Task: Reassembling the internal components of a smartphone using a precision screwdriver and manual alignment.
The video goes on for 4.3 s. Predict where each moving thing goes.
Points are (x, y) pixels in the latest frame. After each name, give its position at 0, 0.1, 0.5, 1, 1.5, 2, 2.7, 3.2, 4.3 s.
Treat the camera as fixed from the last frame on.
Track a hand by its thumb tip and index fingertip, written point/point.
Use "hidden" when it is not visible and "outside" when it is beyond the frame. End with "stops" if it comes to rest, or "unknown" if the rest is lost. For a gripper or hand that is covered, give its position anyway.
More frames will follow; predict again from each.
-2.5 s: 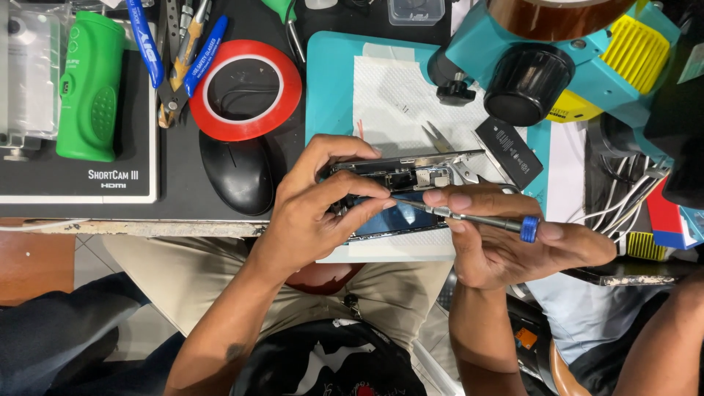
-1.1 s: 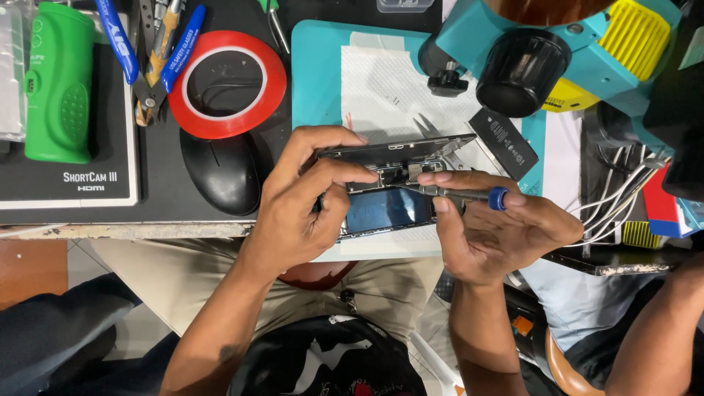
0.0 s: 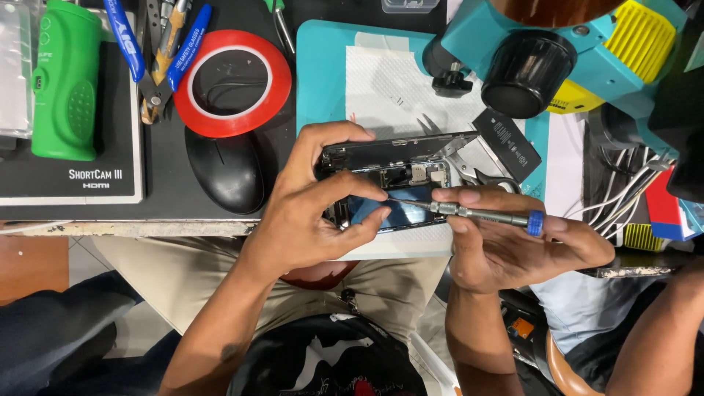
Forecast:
precision screwdriver with blue cap: (471, 212) (469, 212) (468, 216) (466, 219) (465, 222) (464, 222) (459, 199) (451, 195) (431, 184)
left hand: (388, 208)/(382, 194) (389, 208)/(382, 194) (388, 204)/(384, 197) (387, 202)/(386, 195) (387, 202)/(384, 195) (387, 203)/(383, 194) (350, 181)/(371, 174) (351, 182)/(373, 175) (346, 188)/(369, 183)
right hand: (464, 215)/(546, 229) (462, 214)/(546, 231) (458, 213)/(546, 229) (455, 218)/(542, 236) (453, 222)/(538, 239) (453, 220)/(538, 239) (452, 199)/(518, 217) (446, 197)/(513, 209) (410, 198)/(458, 183)

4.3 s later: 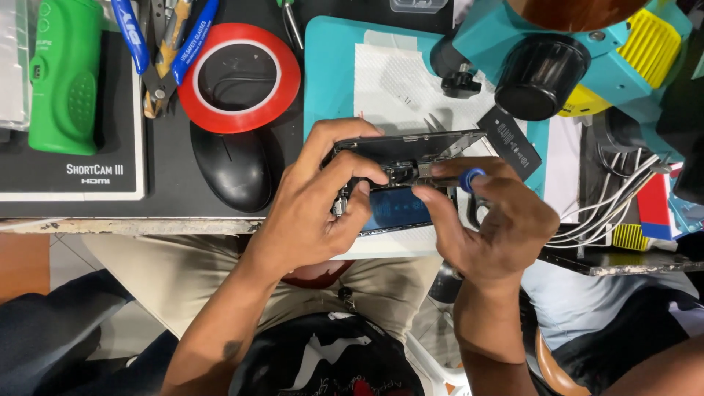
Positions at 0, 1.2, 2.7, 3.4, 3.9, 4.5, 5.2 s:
precision screwdriver with blue cap: (442, 181) (444, 194) (540, 200) (490, 207) stops
left hand: (356, 185)/(380, 180) (353, 182)/(377, 184) (388, 199)/(389, 187) stops
right hand: (419, 195)/(471, 181) (420, 203)/(468, 189) (543, 182)/(642, 211) (486, 203)/(567, 218) (487, 207)/(569, 225) (483, 208)/(561, 224) (484, 206)/(559, 225)

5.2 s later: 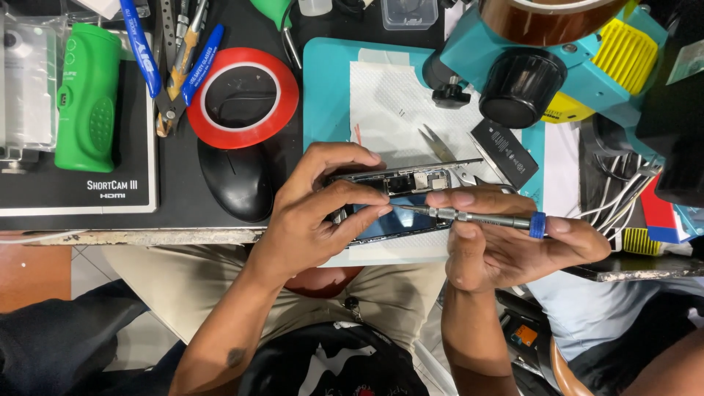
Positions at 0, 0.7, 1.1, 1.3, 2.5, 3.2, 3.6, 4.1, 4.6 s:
precision screwdriver with blue cap: (473, 217) (473, 215) (474, 217) (473, 216) (472, 218) (495, 218) (484, 195) (474, 189) (449, 178)
left hand: (385, 207)/(385, 194) (387, 207)/(386, 195) (386, 207)/(384, 196) (385, 209)/(384, 197) (385, 206)/(384, 197) (390, 212)/(378, 193) (342, 169)/(370, 170) stops
right hand: (470, 213)/(539, 229) (470, 215)/(544, 225) (469, 215)/(543, 228) (468, 215)/(542, 228) (469, 217)/(540, 230) (491, 214)/(569, 234) (476, 196)/(541, 219) (461, 191)/(526, 200) (423, 185)/(474, 191)

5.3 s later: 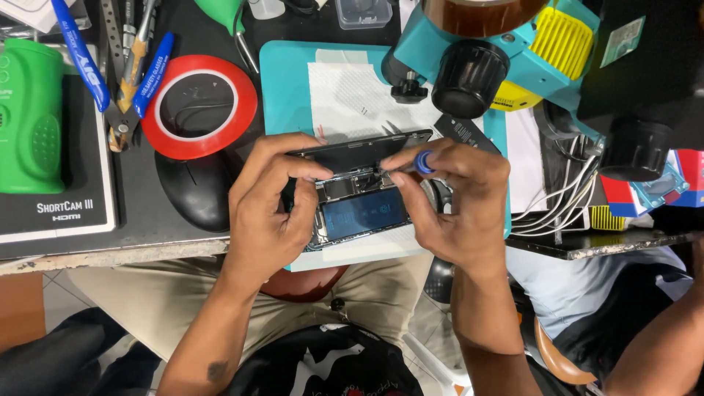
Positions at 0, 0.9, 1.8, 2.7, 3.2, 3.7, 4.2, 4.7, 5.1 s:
light blue smartphone: (359, 200) (355, 202) (342, 214) (368, 212) (371, 211) (352, 212) (339, 212) stops
precision screwdriver with blue cap: (405, 166) (417, 172) (200, 67) (155, 90) stops
metal tweezers: hidden hidden hidden hidden hidden (492, 277) (375, 285) (369, 284) (368, 291)
left hand: (299, 172)/(326, 173) (298, 175)/(326, 179) (304, 188)/(326, 197) (311, 182)/(347, 194) (313, 181)/(347, 190) (307, 184)/(342, 179) stops
right hand: (398, 174)/(439, 167) (394, 185)/(441, 170) (250, 88)/(192, 57) (500, 194)/(487, 186) (506, 184)/(497, 172) (462, 259)/(454, 259) (330, 264)/(333, 263) (330, 261)/(334, 265) (331, 258)/(333, 261)

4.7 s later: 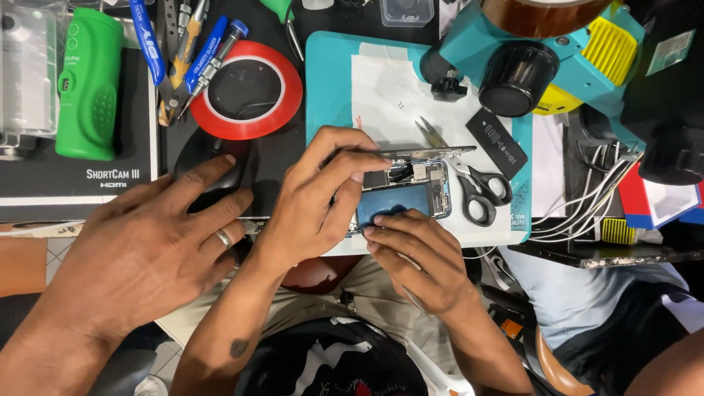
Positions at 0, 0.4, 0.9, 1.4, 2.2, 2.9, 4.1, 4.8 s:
light blue smartphone: (387, 195) (389, 195) (389, 194) (383, 201) (386, 201) (391, 199) (399, 196) (398, 206)
blue protective film: (393, 202) (394, 202) (439, 191) (349, 85) (222, 62) stops
metal tweezers: (405, 270) (404, 276) (498, 233) (480, 175) outside hidden hidden hidden
left hand: (355, 168)/(387, 161) (354, 167)/(388, 161) (351, 168)/(385, 161) (352, 172)/(384, 167) (354, 174)/(384, 169) (352, 174)/(383, 174) (375, 167)/(382, 143) (392, 240)/(383, 184)
right hand: (367, 245)/(371, 249) (369, 242)/(371, 245) (479, 207)/(491, 211) (387, 106)/(385, 125) (330, 49)/(335, 37) (361, 97)/(325, 54) (395, 238)/(413, 180) (423, 232)/(420, 188)

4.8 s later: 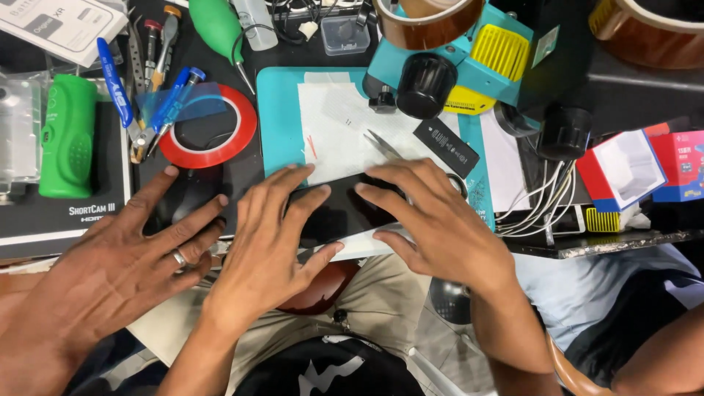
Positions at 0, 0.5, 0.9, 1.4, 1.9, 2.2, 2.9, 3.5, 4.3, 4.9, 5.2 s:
light blue smartphone: (343, 211) (339, 217) (350, 219) (359, 241) (343, 253) (333, 272) (346, 291) (344, 300) (349, 266) (337, 247) (326, 231)
left hand: (341, 243)/(325, 192) (340, 249)/(315, 191) (380, 284)/(344, 175) (393, 317)/(363, 190) (354, 350)/(334, 208) (341, 367)/(322, 222) (353, 378)/(338, 243) (353, 383)/(335, 250) (356, 344)/(343, 223) (327, 267)/(336, 205) (279, 234)/(305, 182)
right hand: (373, 234)/(360, 192) (359, 241)/(336, 192) (363, 272)/(376, 187) (376, 293)/(376, 226) (353, 297)/(363, 237) (353, 310)/(361, 248) (356, 316)/(371, 253) (356, 326)/(364, 259) (349, 291)/(379, 238) (341, 285)/(371, 226) (359, 265)/(403, 204)

